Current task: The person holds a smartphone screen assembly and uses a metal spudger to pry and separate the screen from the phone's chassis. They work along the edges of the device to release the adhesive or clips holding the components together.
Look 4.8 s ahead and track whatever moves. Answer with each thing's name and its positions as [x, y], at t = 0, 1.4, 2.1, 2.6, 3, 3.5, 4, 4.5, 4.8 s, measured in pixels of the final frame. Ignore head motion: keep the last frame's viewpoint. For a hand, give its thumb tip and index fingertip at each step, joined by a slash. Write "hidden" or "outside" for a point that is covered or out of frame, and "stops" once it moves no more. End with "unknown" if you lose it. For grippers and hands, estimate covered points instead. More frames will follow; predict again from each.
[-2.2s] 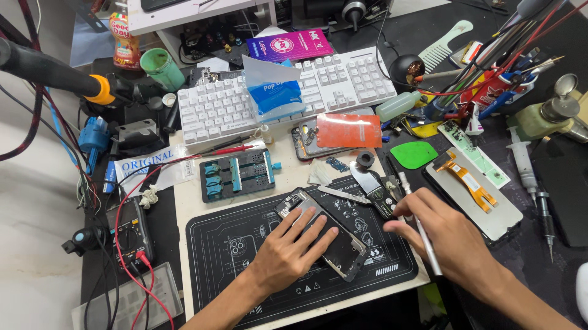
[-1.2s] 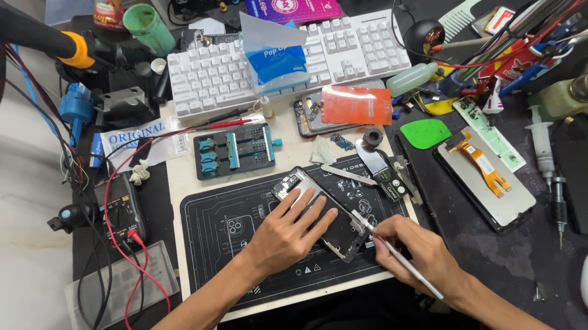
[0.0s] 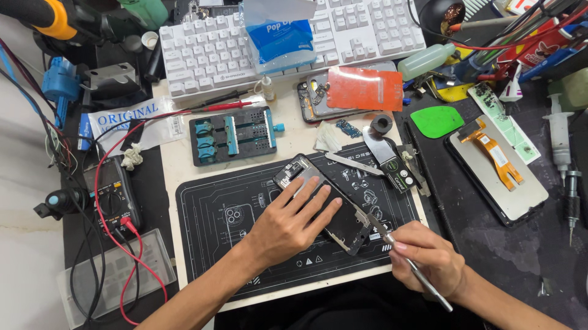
silver pen-shaped metal spudger: [409, 263] [409, 238] [398, 249] [385, 238] [386, 238] [392, 244] [383, 235] [380, 231] [386, 235]
right hand: [391, 252]/[404, 244] [388, 230]/[396, 225] [377, 238]/[383, 228] [361, 228]/[370, 218] [362, 228]/[369, 217] [369, 235]/[377, 225] [362, 225]/[370, 217] [358, 220]/[372, 215] [365, 226]/[371, 217]

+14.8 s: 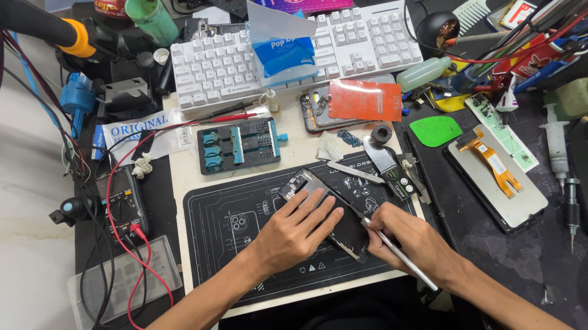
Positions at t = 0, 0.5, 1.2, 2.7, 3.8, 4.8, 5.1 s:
right hand: [370, 239]/[375, 227] [370, 238]/[376, 226] [364, 233]/[371, 222] [367, 234]/[376, 224] [366, 237]/[373, 226] [361, 230]/[370, 222] [362, 231]/[371, 223]

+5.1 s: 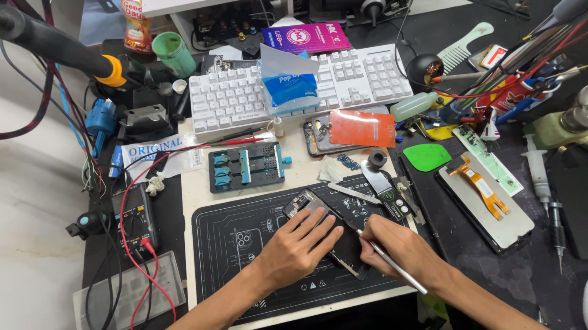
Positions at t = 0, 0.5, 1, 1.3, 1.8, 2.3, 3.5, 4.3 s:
silver pen-shaped metal spudger: [386, 257] [379, 252] [382, 254] [380, 253] [377, 251] [387, 253] [370, 221] [374, 218]
left hand: [323, 243]/[337, 226] [322, 245]/[337, 226] [322, 244]/[337, 226] [323, 244]/[337, 228] [323, 244]/[337, 227] [320, 244]/[336, 225] [325, 246]/[346, 231] [328, 247]/[349, 236]
right hand: [361, 248]/[370, 239] [359, 244]/[367, 236] [358, 245]/[365, 236] [356, 244]/[362, 233] [357, 244]/[366, 235] [363, 243]/[369, 235] [352, 220]/[356, 213] [343, 224]/[351, 212]

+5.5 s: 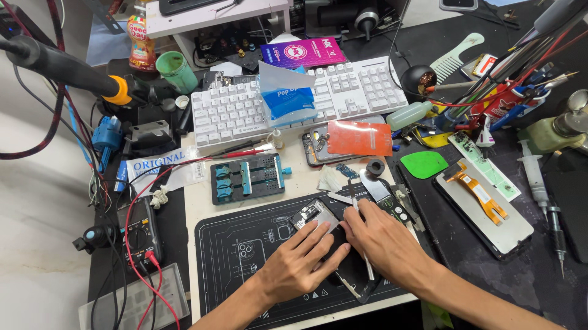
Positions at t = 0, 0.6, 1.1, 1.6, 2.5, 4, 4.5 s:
silver pen-shaped metal spudger: [361, 231] [361, 230] [375, 225] [389, 251] [385, 260] stops
left hand: [327, 257]/[348, 246] [325, 257]/[347, 245] [325, 258]/[343, 242] [320, 254]/[335, 234] stops
right hand: [347, 229]/[355, 222] [347, 229]/[355, 221] [356, 221]/[367, 215] [370, 241]/[365, 223] [364, 254]/[366, 241] stops

